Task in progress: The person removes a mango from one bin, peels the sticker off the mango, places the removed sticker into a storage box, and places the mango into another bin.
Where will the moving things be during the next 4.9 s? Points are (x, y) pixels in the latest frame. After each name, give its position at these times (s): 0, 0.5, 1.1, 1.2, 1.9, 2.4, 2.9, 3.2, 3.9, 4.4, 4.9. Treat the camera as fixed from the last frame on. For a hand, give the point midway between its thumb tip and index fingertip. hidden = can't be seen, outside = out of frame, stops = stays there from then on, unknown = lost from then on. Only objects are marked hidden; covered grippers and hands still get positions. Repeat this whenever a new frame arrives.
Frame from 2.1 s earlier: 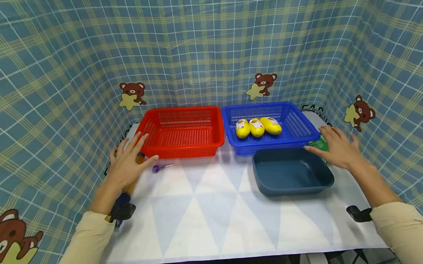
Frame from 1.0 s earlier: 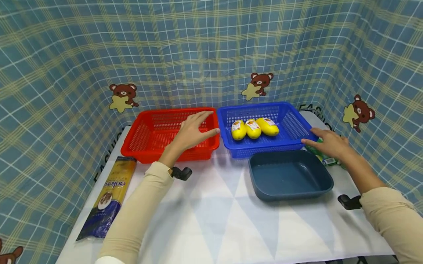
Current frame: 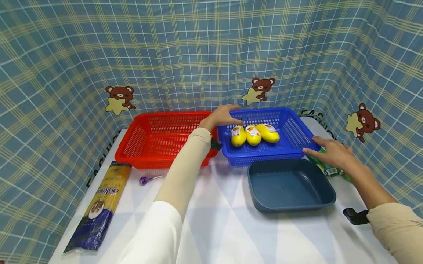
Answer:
yellow mango: (238, 136) (238, 136) (238, 136) (239, 137) (239, 135) (242, 137) (242, 131) (240, 127) (236, 130) (231, 138) (223, 149)
white fruit sticker: (236, 132) (236, 132) (237, 131) (237, 131) (239, 130) (242, 133) (242, 126) (238, 122) (233, 126) (226, 134) (218, 145)
left hand: (241, 116) (242, 125) (243, 131) (243, 133) (237, 134) (239, 136) (241, 130) (239, 126) (236, 129) (230, 137) (222, 147)

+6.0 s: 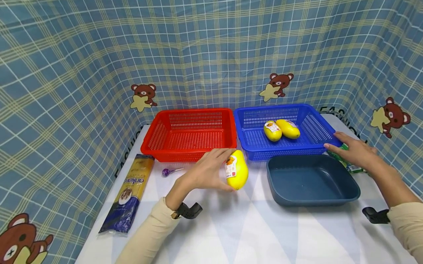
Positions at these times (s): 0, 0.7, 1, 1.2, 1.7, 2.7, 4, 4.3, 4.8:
yellow mango: (237, 170) (233, 180) (232, 181) (232, 183) (232, 184) stops
white fruit sticker: (231, 167) (228, 177) (227, 177) (227, 179) (226, 180) (229, 181) (232, 183) (231, 173) (277, 166)
left hand: (234, 170) (231, 180) (231, 182) (231, 183) stops
right hand: (332, 139) (332, 139) (332, 139) (332, 139) (323, 134) (257, 160) (235, 178) (236, 168) (281, 160)

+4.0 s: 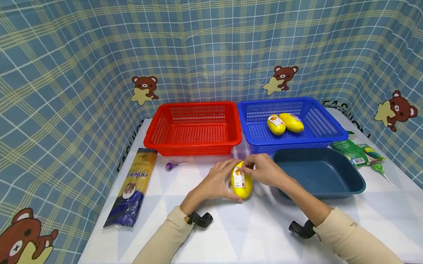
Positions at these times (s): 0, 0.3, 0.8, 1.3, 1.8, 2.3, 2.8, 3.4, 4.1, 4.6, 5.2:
white fruit sticker: (239, 177) (239, 168) (285, 160) (286, 171) (285, 174) stops
left hand: (240, 181) (238, 180) (238, 180) (238, 180) (238, 180) (238, 180) (237, 179) (237, 179) (236, 178) (229, 165) (174, 135)
right hand: (241, 172) (243, 162) (288, 155) (288, 166) (287, 173) (285, 166) (269, 163) (246, 173) (239, 179) stops

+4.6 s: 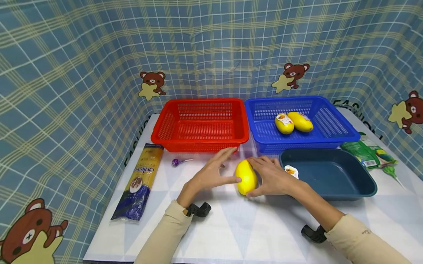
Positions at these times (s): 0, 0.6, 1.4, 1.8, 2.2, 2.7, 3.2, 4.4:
yellow mango: (246, 177) (246, 178) (242, 168) (234, 150) (225, 132) (213, 121) (205, 117) (188, 117)
left hand: (236, 164) (181, 132) (158, 135) stops
right hand: (245, 178) (245, 178) (241, 169) (235, 150) (225, 132) (212, 120) (204, 117) (186, 116)

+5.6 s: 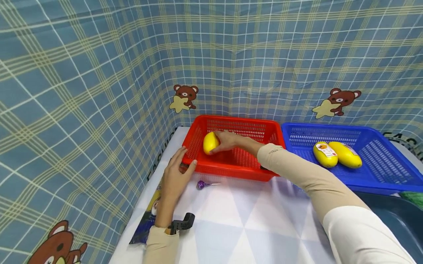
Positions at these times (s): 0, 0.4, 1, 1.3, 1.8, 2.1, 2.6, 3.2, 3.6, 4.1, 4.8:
left hand: (188, 155) (189, 155) (190, 154) (190, 155) (191, 155) (192, 155) (191, 155) (192, 155) (192, 155) (192, 154) (274, 141)
right hand: (208, 143) (207, 143) (228, 133) (258, 137) (299, 147) (319, 154) (352, 162) (391, 166) (407, 170) (415, 172) (415, 173)

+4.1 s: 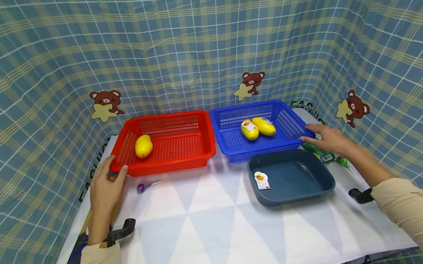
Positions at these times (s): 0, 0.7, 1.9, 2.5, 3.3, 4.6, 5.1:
yellow mango: (249, 130) (249, 130) (249, 130) (249, 130) (250, 133) (246, 118) (237, 128)
left hand: (116, 160) (187, 130) (244, 110) (244, 123) (249, 132) (245, 118) (235, 128)

